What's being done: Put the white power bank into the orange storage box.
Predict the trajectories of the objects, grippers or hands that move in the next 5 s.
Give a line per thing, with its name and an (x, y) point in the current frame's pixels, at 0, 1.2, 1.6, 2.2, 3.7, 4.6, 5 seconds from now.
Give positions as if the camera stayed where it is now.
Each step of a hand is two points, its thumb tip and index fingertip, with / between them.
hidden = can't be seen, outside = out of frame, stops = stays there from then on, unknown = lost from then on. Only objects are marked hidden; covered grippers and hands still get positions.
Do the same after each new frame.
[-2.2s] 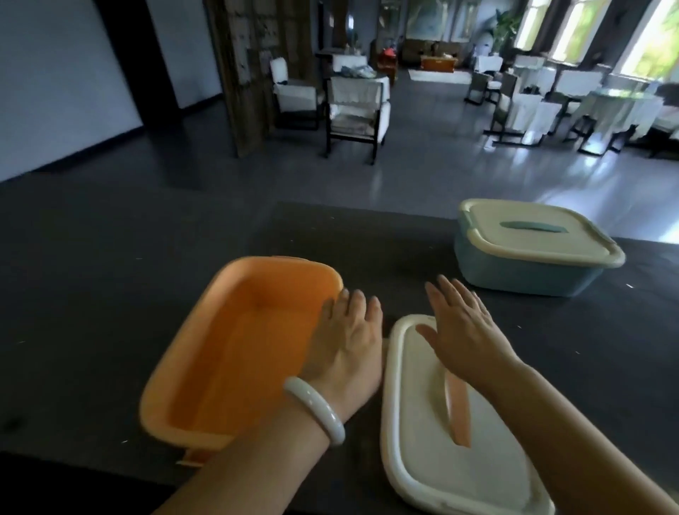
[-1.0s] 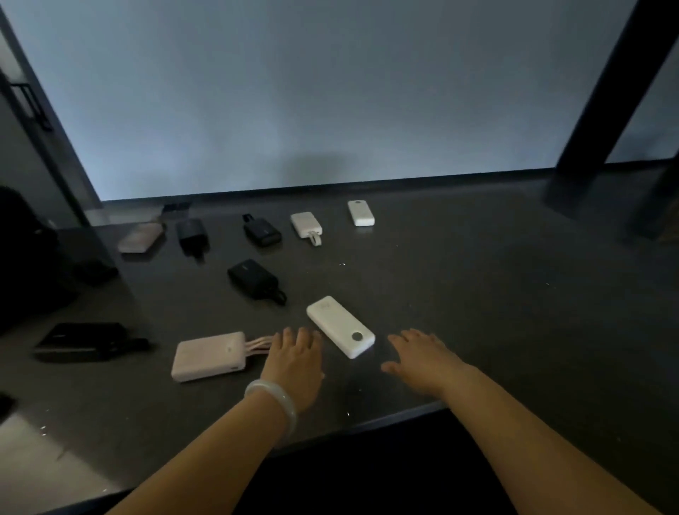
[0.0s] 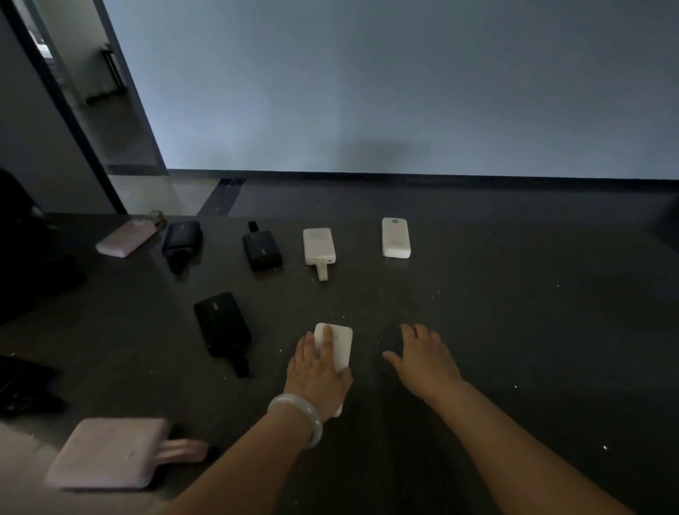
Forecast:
white power bank with round display: (332, 361) (338, 342) (338, 338) (337, 345) outside hidden hidden
white power bank with round display: (396, 237) (396, 237) (393, 235) (401, 292) outside hidden hidden
left hand: (349, 365)/(324, 320) (355, 338)/(331, 298) (355, 337)/(331, 295) (355, 342)/(331, 301) outside unknown
right hand: (385, 350)/(402, 321) (385, 276)/(403, 254) (377, 251)/(411, 234) (384, 317)/(418, 290) outside unknown

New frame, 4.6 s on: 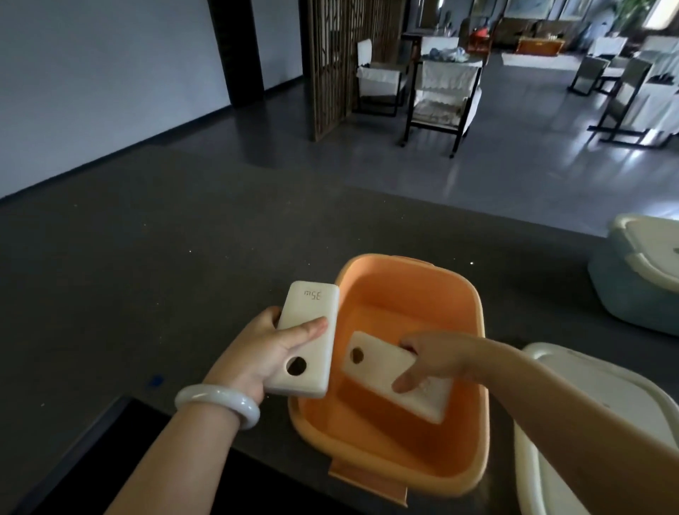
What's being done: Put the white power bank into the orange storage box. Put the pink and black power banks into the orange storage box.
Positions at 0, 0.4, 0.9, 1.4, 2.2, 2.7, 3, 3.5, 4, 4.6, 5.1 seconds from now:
white power bank with round display: (304, 338) (300, 340) (303, 341) (303, 340) (403, 349) (381, 385) stops
white power bank with round display: (398, 376) (369, 412) (377, 436) stops
left hand: (335, 324)/(310, 315) (329, 325)/(304, 314) (332, 327)/(303, 313) (331, 325)/(300, 310) (336, 308)/(329, 287) (327, 307)/(323, 287) (326, 308)/(321, 288) (325, 308)/(321, 287) (318, 304)/(317, 294) (16, 468)/outside outside
right hand: (391, 388)/(388, 358) (372, 419)/(367, 391) (375, 436)/(368, 411) (368, 409)/(371, 385) (402, 348)/(384, 324) (386, 385)/(371, 362) (388, 383)/(369, 357) (390, 387)/(374, 357) (368, 301)/(368, 297) (79, 428)/(64, 385) outside

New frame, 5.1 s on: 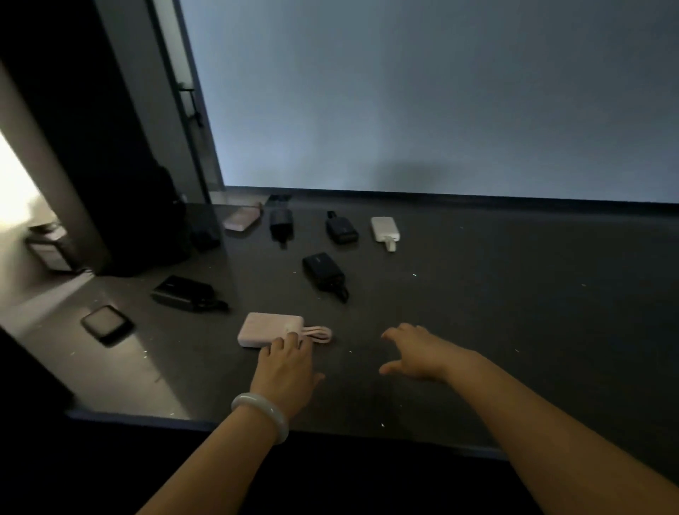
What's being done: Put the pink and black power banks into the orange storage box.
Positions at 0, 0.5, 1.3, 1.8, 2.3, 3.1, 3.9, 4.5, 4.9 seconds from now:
pink power bank with loop cable: (271, 329) (273, 328) (280, 303) (293, 301) (387, 314) outside outside outside outside
black power bank with loop cable: (323, 271) (323, 271) (319, 266) (335, 279) (439, 305) hidden hidden hidden hidden
left hand: (325, 370)/(311, 338) (312, 329)/(278, 302) (296, 292)/(245, 291) (308, 298)/(273, 292) (403, 309)/(382, 301) outside outside outside outside
right hand: (378, 369)/(380, 332) (328, 304)/(340, 275) (307, 271)/(334, 259) (320, 288)/(349, 278) (427, 315)/(450, 311) unknown

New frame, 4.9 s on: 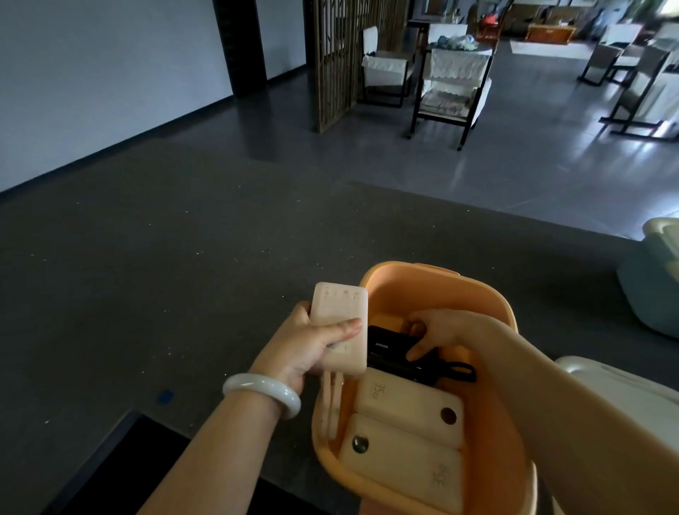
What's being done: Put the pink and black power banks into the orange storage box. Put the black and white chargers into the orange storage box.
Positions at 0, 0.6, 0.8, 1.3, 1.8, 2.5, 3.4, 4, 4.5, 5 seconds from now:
pink power bank with loop cable: (339, 328) (345, 328) (353, 322) (427, 355) (388, 436) (387, 449) (380, 439) stops
left hand: (361, 324)/(335, 307) (370, 321)/(340, 306) (381, 315)/(345, 298) (362, 318)/(365, 320) (351, 317)/(344, 306) (351, 318)/(342, 306) (297, 319)/(296, 311) outside outside outside
right hand: (409, 355)/(398, 333) (404, 317)/(408, 309) (372, 307)/(363, 318) (425, 339)/(420, 335) (382, 411)/(370, 400) (383, 425)/(372, 406) (347, 300)/(344, 301) (30, 439)/(22, 394) outside outside

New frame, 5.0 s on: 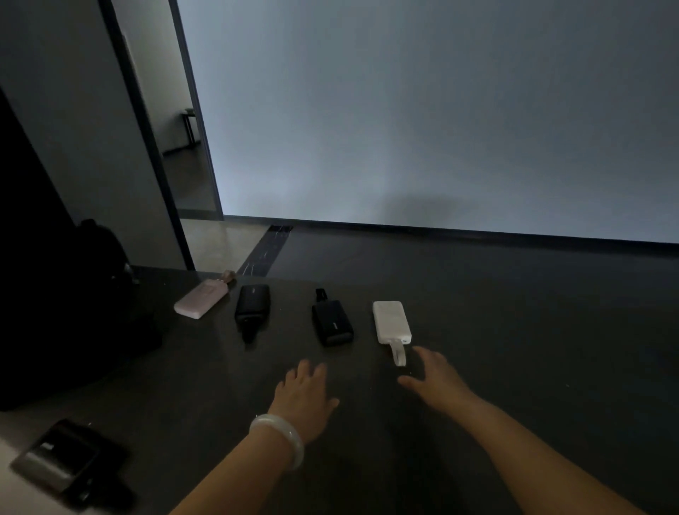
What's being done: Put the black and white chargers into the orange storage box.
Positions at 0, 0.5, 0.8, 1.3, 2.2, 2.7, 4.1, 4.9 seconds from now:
small white charger with loop cable: (392, 322) (388, 323) (389, 339) (434, 450) hidden hidden hidden hidden
small black charger with loop cable: (332, 322) (336, 319) (342, 334) (363, 437) outside hidden hidden hidden
left hand: (336, 397)/(323, 361) (351, 317)/(309, 303) (359, 339)/(316, 324) (381, 450)/(339, 401) unknown
right hand: (397, 380)/(414, 345) (371, 316)/(405, 308) (370, 334)/(409, 324) (408, 446)/(447, 433) unknown

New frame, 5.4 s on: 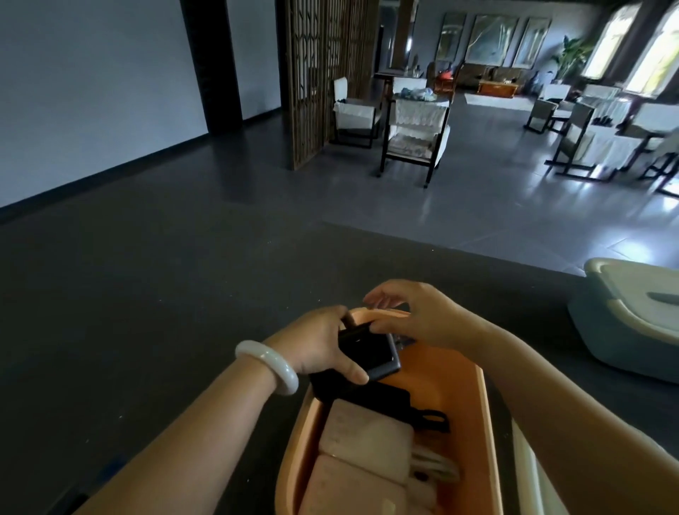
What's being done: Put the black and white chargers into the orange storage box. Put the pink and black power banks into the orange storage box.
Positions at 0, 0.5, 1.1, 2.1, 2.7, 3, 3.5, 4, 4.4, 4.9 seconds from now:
small black charger with loop cable: (361, 356) (388, 357) (369, 381) (371, 382) (371, 382) (372, 383) hidden hidden hidden hidden
left hand: (370, 377)/(364, 334) (341, 325)/(331, 307) (329, 345)/(339, 359) (330, 344)/(337, 361) (331, 344)/(329, 358) (261, 373)/(260, 378) outside outside unknown
right hand: (371, 324)/(362, 304) (392, 345)/(393, 339) (377, 370)/(379, 371) (377, 384)/(366, 358) (373, 363)/(368, 345) (314, 325)/(306, 311) (49, 453)/(40, 430) outside outside unknown

